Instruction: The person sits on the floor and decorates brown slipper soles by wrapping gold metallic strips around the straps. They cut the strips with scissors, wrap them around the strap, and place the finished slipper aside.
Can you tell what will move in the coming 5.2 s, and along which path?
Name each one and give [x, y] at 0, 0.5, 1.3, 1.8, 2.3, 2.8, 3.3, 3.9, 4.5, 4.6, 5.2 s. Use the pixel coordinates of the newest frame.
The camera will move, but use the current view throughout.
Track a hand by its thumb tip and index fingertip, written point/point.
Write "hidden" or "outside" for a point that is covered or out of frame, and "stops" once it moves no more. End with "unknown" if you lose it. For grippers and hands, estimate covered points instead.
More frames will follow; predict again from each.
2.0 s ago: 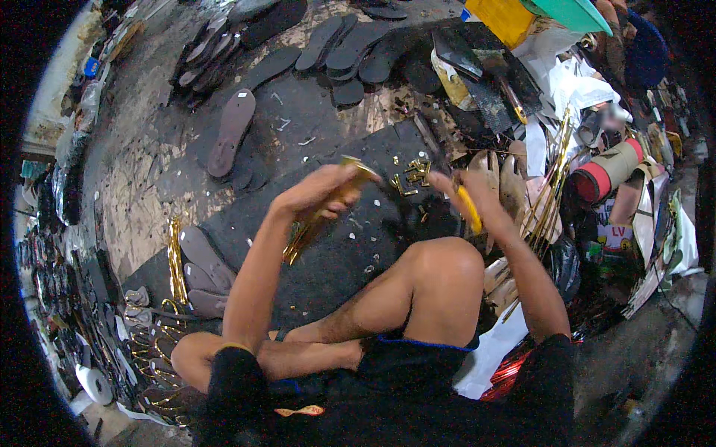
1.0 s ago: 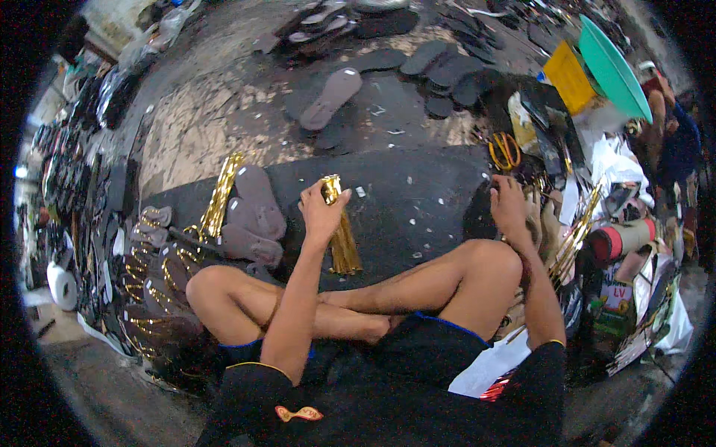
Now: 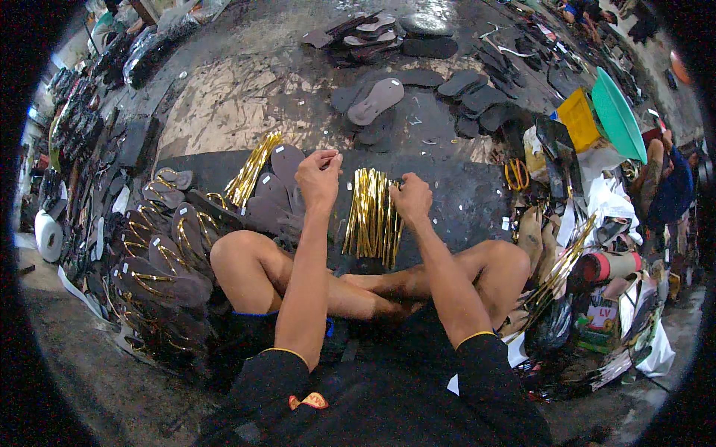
brown slipper sole: [289, 173] [289, 173] [273, 176] [370, 190] [373, 213] [395, 223] [392, 222] [376, 217] [364, 187] [365, 186] [377, 189]
gold slipper strap: [399, 218] [380, 193] [469, 211] [428, 179] [471, 246] [450, 270] [406, 235] [416, 207] [414, 163] [412, 162] [408, 171]
left hand: [337, 158]/[333, 155] [362, 196]/[359, 183] [286, 166]/[258, 164] [360, 175]/[353, 155] [373, 230]/[369, 204] [380, 239]/[389, 202] [380, 241]/[392, 202] [359, 271]/[357, 216] [370, 231]/[372, 216] [369, 231]/[369, 214] [379, 233]/[367, 215]
right hand: [394, 189]/[402, 181] [397, 187]/[397, 177] [406, 200]/[406, 196] [421, 187]/[425, 180] [390, 220]/[400, 209] [393, 236]/[399, 221] [396, 236]/[398, 223] [430, 215]/[424, 198] [406, 225]/[404, 217] [402, 224]/[401, 215] [393, 227]/[391, 223]

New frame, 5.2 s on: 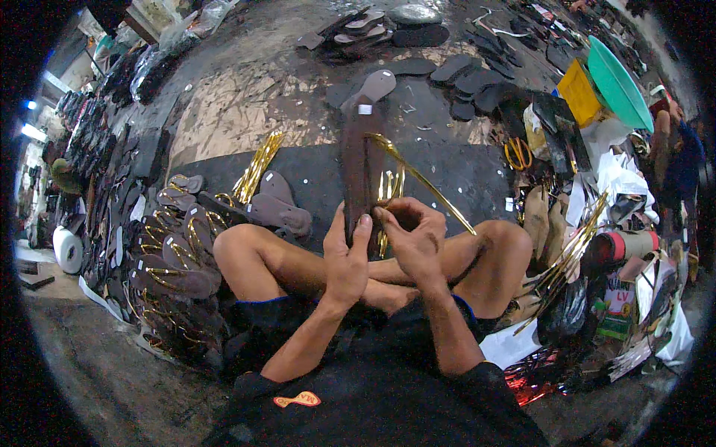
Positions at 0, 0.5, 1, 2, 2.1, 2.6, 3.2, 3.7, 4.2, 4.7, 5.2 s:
bundle of gold strips: [389, 196] [389, 196] [389, 196] [389, 196] [389, 196] [369, 208] [421, 188] [415, 181] stops
brown slipper sole: [361, 173] [366, 192] [359, 200] [406, 236] [400, 226] [154, 294] hidden hidden hidden hidden hidden
brown slipper sole: [279, 213] [279, 213] [279, 213] [279, 213] [279, 213] [279, 213] [267, 216] [330, 181] [333, 173] stops
brown slipper sole: [275, 189] [275, 189] [275, 189] [275, 189] [275, 189] [275, 189] [272, 189] [355, 172] stops
gold slipper strap: [394, 154] [368, 181] [380, 225] [412, 220] [403, 207] [143, 286] hidden hidden hidden hidden hidden
gold slipper strap: hidden hidden hidden hidden hidden hidden hidden hidden [416, 160] [450, 155] [387, 211]
left hand: [364, 215]/[356, 199] [353, 224]/[363, 208] [350, 204]/[334, 187] [390, 260]/[384, 237] [399, 252]/[394, 236] [158, 301]/[140, 304] [294, 195]/[253, 202] [354, 203]/[339, 173] [418, 153]/[417, 145] [427, 136]/[426, 130] [361, 167]/[360, 155]
right hand: [382, 210]/[382, 207] [396, 221]/[398, 207] [398, 200]/[399, 190] [429, 199]/[432, 180] [413, 202]/[438, 162] [364, 184]/[387, 159] [415, 175]/[436, 157] [421, 169]/[427, 167] [417, 162]/[419, 157] [452, 156]/[450, 150] [454, 159]/[453, 148]

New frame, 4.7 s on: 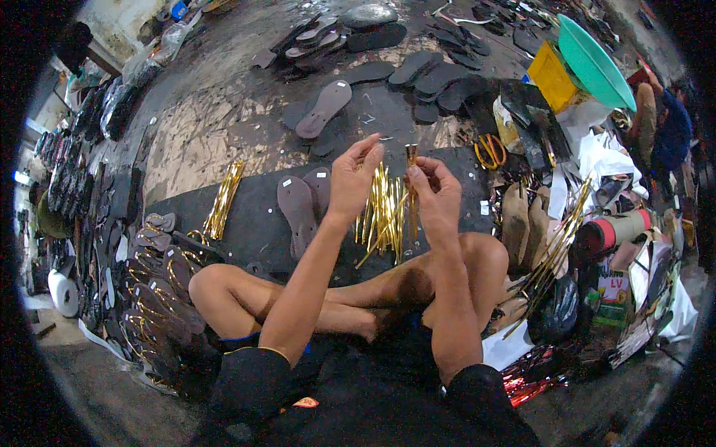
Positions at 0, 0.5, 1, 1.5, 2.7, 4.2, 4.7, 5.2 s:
brown slipper sole: [296, 212] [296, 212] [296, 212] [295, 216] [302, 247] [269, 235] [279, 235] [276, 257]
gold slipper strap: [411, 168] [342, 246] [310, 229] [435, 230] [405, 264] [332, 220] [327, 193] [318, 209]
left hand: [382, 151]/[382, 142] [306, 206]/[305, 192] [313, 237]/[315, 218] [296, 200]/[265, 193] [311, 253]/[302, 220] [260, 278]/[246, 237] [298, 272]/[306, 250] [308, 299]/[311, 279]
right hand: [412, 169]/[410, 162] [409, 179]/[408, 166] [327, 250]/[320, 233] [344, 209]/[351, 203] [333, 242]/[334, 229] [394, 238]/[389, 223] [337, 257]/[339, 246] [332, 282]/[337, 268]

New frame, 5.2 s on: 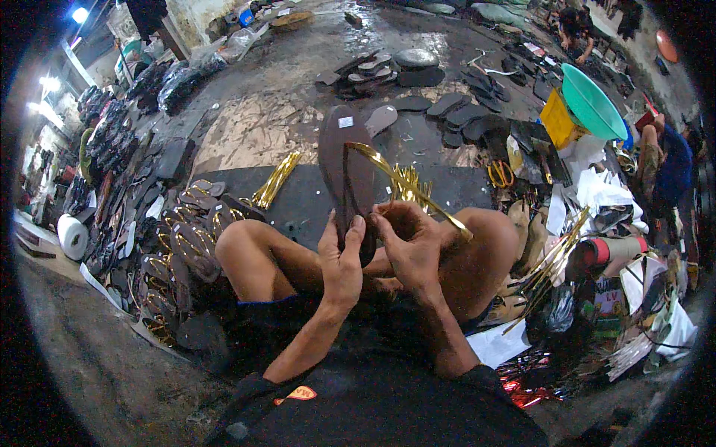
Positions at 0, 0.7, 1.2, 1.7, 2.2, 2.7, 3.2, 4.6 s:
brown slipper sole: [347, 181] [388, 203] [433, 194] [379, 191] [373, 178] [392, 198] [256, 206] hidden
gold slipper strap: [378, 162] [387, 190] [444, 213] [405, 199] [363, 162] [394, 192] [260, 202] hidden
left hand: [358, 222]/[361, 212] [379, 226]/[391, 216] [408, 209]/[403, 186] [388, 197]/[379, 184] [369, 202]/[364, 178] [391, 217]/[384, 205] [268, 236]/[242, 229] [394, 183]/[396, 180]
right hand: [376, 216]/[381, 208] [409, 236]/[408, 227] [466, 217]/[468, 205] [411, 202]/[416, 194] [388, 190]/[389, 161] [400, 172]/[408, 159] [424, 189]/[431, 184] [426, 202]/[425, 200]

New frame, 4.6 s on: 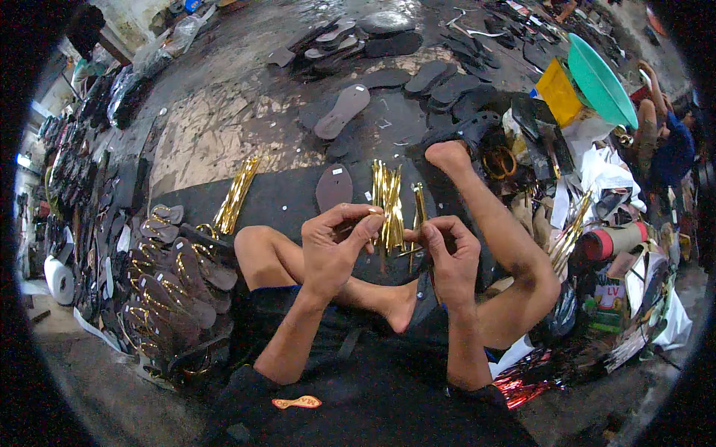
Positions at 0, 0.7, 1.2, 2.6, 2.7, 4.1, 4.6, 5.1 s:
brown slipper sole: [333, 190] [333, 190] [329, 210] [374, 226] [374, 228] [378, 205] [361, 181] [371, 183]
gold slipper strap: [392, 229] [374, 220] [471, 239] [445, 236] [446, 235] [408, 197] [408, 157] [411, 162]
left hand: [377, 220]/[379, 212] [370, 226]/[373, 214] [329, 199]/[308, 188] [372, 241]/[370, 207] [371, 240]/[372, 207] [357, 259]/[362, 212] [364, 223]/[364, 210] [371, 226]/[370, 214]
right hand: [420, 231]/[418, 227] [394, 243]/[388, 225] [394, 219]/[405, 218] [381, 239]/[383, 225] [382, 239]/[382, 224] [424, 211]/[421, 194] [395, 224]/[399, 214] [384, 230]/[387, 221]

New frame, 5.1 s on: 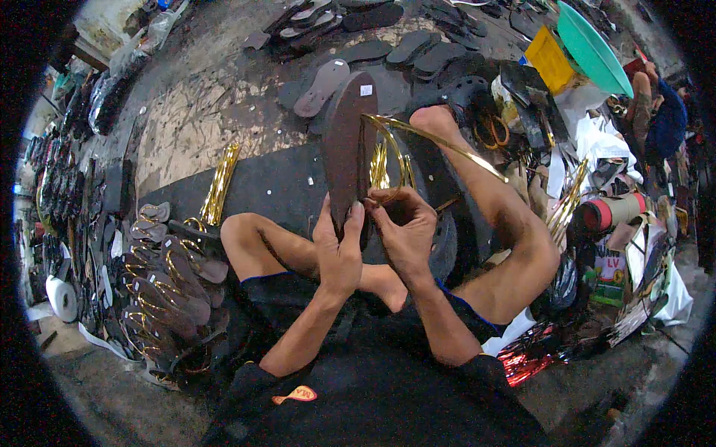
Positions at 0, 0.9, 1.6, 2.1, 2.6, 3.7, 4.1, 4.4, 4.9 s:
bundle of gold strips: [381, 170] [381, 170] [381, 170] [381, 170] [381, 170] [375, 185] [413, 157] [409, 163] [407, 189]
brown slipper sole: [350, 154] [364, 168] [301, 182] [322, 190] [328, 203] [179, 277] hidden hidden hidden
gold slipper strap: [394, 130] [359, 126] [330, 204] [352, 207] hidden [171, 273] hidden hidden hidden
brown slipper sole: [321, 88] [321, 88] [321, 88] [321, 88] [321, 88] [321, 88] [321, 88] [331, 76] [299, 184]
small stack of dark soles: [324, 117] [324, 117] [324, 117] [324, 117] [324, 117] [324, 117] [324, 117] [330, 119] [347, 189]
left hand: [354, 201]/[353, 188] [348, 205]/[357, 186] [270, 194]/[255, 168] [331, 197]/[316, 180] [340, 214]/[329, 187] [161, 323]/[168, 306] [327, 103]/[286, 81] [343, 111]/[305, 84] [292, 188]/[267, 190]
right hand: [369, 203]/[372, 194] [391, 210]/[378, 208] [409, 199]/[406, 181] [363, 191]/[366, 182] [370, 197]/[367, 184] [382, 185]/[405, 153] [401, 184]/[426, 156] [406, 177]/[419, 163] [419, 171]/[425, 167]

